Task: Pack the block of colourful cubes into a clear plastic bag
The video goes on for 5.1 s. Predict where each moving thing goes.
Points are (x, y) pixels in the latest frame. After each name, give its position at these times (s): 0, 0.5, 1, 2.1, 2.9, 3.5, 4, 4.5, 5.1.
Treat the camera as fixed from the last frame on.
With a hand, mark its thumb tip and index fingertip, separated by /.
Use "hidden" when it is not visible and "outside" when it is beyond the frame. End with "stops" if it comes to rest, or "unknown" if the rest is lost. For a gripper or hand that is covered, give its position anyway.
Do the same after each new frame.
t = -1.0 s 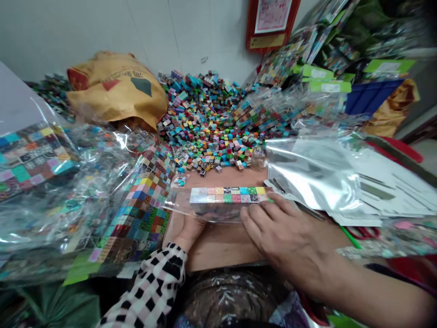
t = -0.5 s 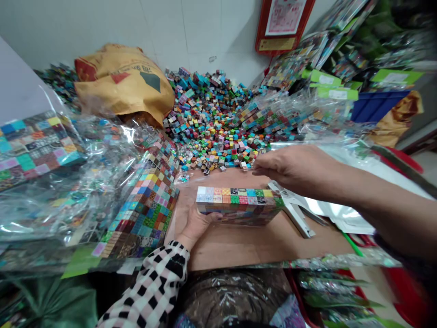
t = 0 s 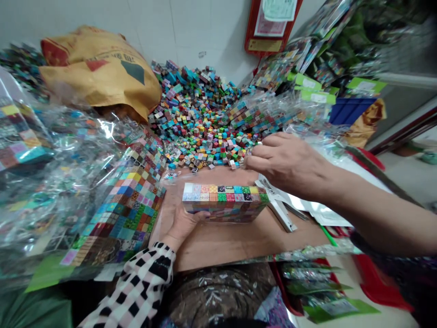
left hand: (209, 211)/(200, 193) (210, 211)/(202, 194) (209, 210)/(201, 197) (210, 212)/(201, 195) (211, 212)/(201, 194) (210, 210)/(202, 195) (210, 216)/(204, 197) (207, 220)/(202, 202) (195, 191)/(190, 183)
right hand: (254, 161)/(253, 168) (266, 176)/(271, 182) (262, 184)/(258, 179) (261, 181)/(268, 158) (237, 165)/(239, 162) (241, 206)/(252, 190) (239, 217)/(239, 202) (241, 219)/(242, 202) (257, 218)/(250, 215)

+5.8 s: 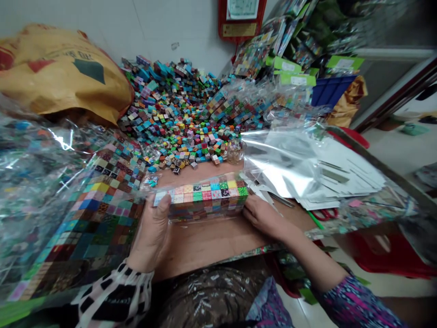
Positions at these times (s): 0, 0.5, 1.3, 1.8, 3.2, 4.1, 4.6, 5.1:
left hand: (169, 193)/(170, 183) (170, 192)/(171, 183) (187, 205)/(177, 188) (186, 206)/(178, 191) (191, 211)/(184, 200) (190, 219)/(189, 209) stops
right hand: (244, 209)/(238, 211) (244, 210)/(235, 209) (240, 210)/(235, 210) (240, 212)/(237, 189) (221, 209)/(222, 197) (224, 218)/(222, 197) (245, 195)/(241, 184) (246, 185)/(238, 182)

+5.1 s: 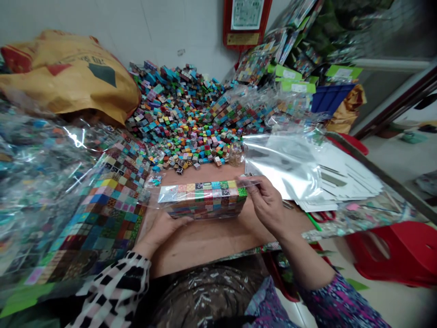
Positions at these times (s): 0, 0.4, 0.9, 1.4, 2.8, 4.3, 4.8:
left hand: (192, 217)/(191, 207) (183, 211)/(171, 189) (177, 199)/(168, 185) stops
right hand: (247, 184)/(240, 181) (246, 185)/(241, 182) (246, 185)/(241, 186) (248, 182)/(243, 185) (248, 199)/(249, 203) (247, 203)/(247, 206) (248, 206)/(241, 188)

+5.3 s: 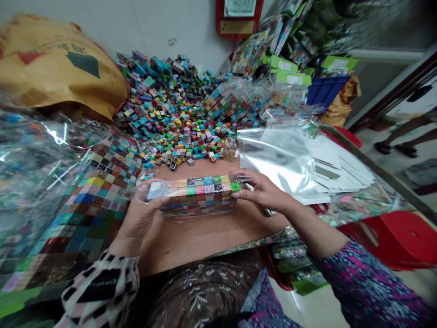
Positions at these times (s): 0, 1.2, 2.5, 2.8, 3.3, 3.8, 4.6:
block of colourful cubes: (195, 195) (196, 195) (196, 195) (197, 196) (214, 200) stops
clear plastic bag: (193, 197) (195, 197) (193, 197) (196, 198) (213, 202) stops
left hand: (170, 196)/(160, 183) (170, 195)/(161, 182) (173, 212)/(143, 190) (238, 189)/(237, 171) (241, 169)/(229, 175) (244, 167)/(234, 176) (240, 168)/(237, 173)
right hand: (234, 195)/(229, 179) (236, 198)/(235, 176) (231, 197)/(229, 180) (234, 201)/(232, 182) (241, 195)/(236, 194) (241, 196)/(238, 198) (242, 194)/(241, 197)

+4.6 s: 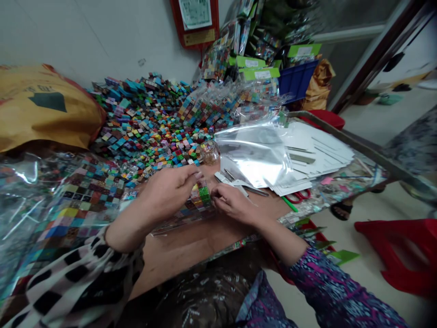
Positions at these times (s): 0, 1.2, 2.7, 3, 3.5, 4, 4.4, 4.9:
block of colourful cubes: (181, 210) (180, 212) (180, 214) (178, 213) (176, 212) (176, 215) stops
clear plastic bag: (181, 213) (180, 215) (180, 217) (178, 216) (176, 214) (176, 218) stops
left hand: (198, 176)/(203, 180) (206, 192)/(207, 185) (207, 191)/(204, 188) (206, 174)/(199, 188) (207, 168)/(194, 183) (205, 190)/(205, 187) (204, 197)/(199, 191) (204, 196)/(199, 189)

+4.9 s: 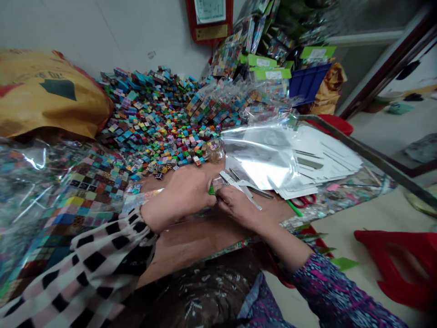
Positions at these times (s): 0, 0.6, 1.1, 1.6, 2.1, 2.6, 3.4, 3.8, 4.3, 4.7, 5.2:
block of colourful cubes: (183, 213) (182, 214) (182, 214) (182, 215) (181, 215) (183, 215) (178, 205) (182, 205) (183, 205) (180, 206) (172, 206)
clear plastic bag: (183, 216) (182, 217) (182, 217) (182, 218) (181, 217) (183, 218) (176, 208) (173, 210) (172, 210) (178, 208) (170, 208)
left hand: (211, 193)/(206, 186) (209, 194)/(208, 185) (207, 193)/(204, 186) (209, 192)/(206, 187) (209, 193)/(205, 188) (211, 195)/(209, 188) (160, 265)/(157, 285) (111, 216)/(104, 204) (94, 200)/(96, 202) (146, 216)/(145, 199) (133, 222)/(132, 197)
right hand: (220, 201)/(220, 205) (222, 199)/(216, 201) (221, 203)/(220, 209) (221, 202)/(220, 207) (221, 202)/(220, 206) (221, 200)/(216, 203) (220, 203)/(218, 207) (219, 204)/(216, 207) (220, 205)/(214, 208) (220, 205)/(217, 208) (208, 210)/(210, 183)

